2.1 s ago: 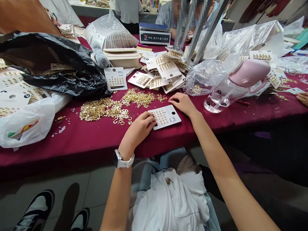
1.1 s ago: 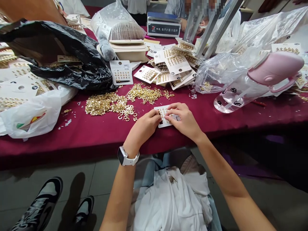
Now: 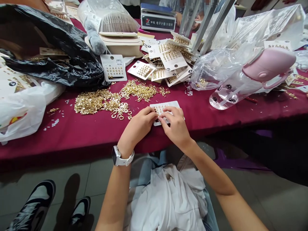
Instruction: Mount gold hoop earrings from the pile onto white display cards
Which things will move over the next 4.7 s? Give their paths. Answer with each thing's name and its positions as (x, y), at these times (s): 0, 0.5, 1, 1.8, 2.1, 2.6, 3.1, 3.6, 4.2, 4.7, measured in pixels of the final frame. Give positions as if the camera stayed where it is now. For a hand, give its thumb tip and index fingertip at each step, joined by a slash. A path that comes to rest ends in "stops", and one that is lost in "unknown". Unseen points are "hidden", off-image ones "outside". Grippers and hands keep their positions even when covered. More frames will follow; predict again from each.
right hand: (160, 117)/(158, 118) (160, 119)/(155, 117) (161, 122)/(155, 120) (161, 120)/(160, 118) (162, 120)/(160, 120) (162, 119)/(160, 120) (185, 104)/(184, 107) (185, 108)/(184, 109) (163, 112)/(162, 114) (161, 115)/(160, 115)

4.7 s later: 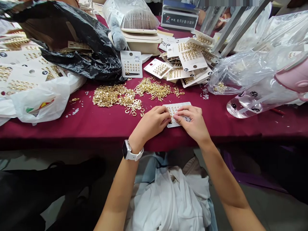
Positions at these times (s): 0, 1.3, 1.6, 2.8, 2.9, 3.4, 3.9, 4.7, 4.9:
right hand: (174, 116)/(173, 116) (172, 117)/(172, 117) (172, 117)/(174, 117) (174, 116)/(175, 118) (175, 120)/(175, 119) (175, 121)/(172, 122) (181, 95)/(180, 96) (180, 98)/(179, 98) (180, 98)/(179, 99)

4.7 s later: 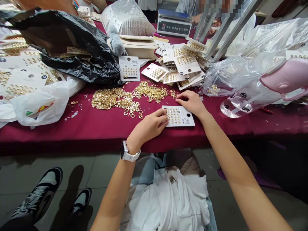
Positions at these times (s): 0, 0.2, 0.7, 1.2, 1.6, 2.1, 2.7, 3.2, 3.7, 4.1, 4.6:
right hand: (177, 100)/(176, 100) (176, 100)/(176, 101) (175, 112)/(174, 113) (171, 119)/(170, 119) (172, 119)/(170, 121) (173, 120)/(170, 121) (173, 119)/(171, 120) (172, 120)/(170, 122) (170, 120)/(169, 122) (177, 116)/(173, 117) (195, 97)/(193, 98)

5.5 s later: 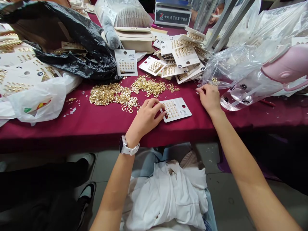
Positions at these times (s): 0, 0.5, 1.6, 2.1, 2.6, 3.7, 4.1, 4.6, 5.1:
right hand: (198, 87)/(197, 92) (196, 90)/(196, 94) (197, 90)/(195, 95) (201, 91)/(198, 90) (196, 92)/(195, 93) (165, 107)/(165, 106) (162, 108)/(165, 108) (162, 110)/(164, 110) (164, 110)/(166, 111)

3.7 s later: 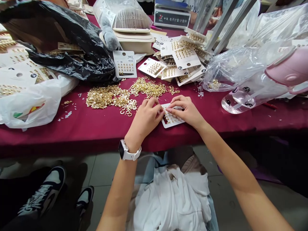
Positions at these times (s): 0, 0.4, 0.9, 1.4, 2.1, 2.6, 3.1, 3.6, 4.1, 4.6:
right hand: (165, 110)/(166, 109) (163, 111)/(165, 111) (163, 113)/(165, 113) (165, 113)/(166, 114) stops

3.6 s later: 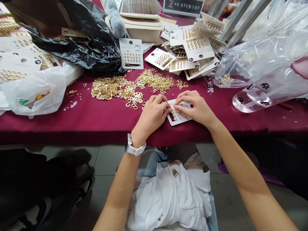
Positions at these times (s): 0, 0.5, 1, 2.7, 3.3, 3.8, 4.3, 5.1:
right hand: (174, 107)/(173, 107) (174, 108)/(174, 110) (174, 108)/(174, 109) (178, 99)/(173, 105) (168, 101)/(175, 109) (176, 95)/(175, 104) (190, 97)/(187, 98) (179, 100)/(178, 104)

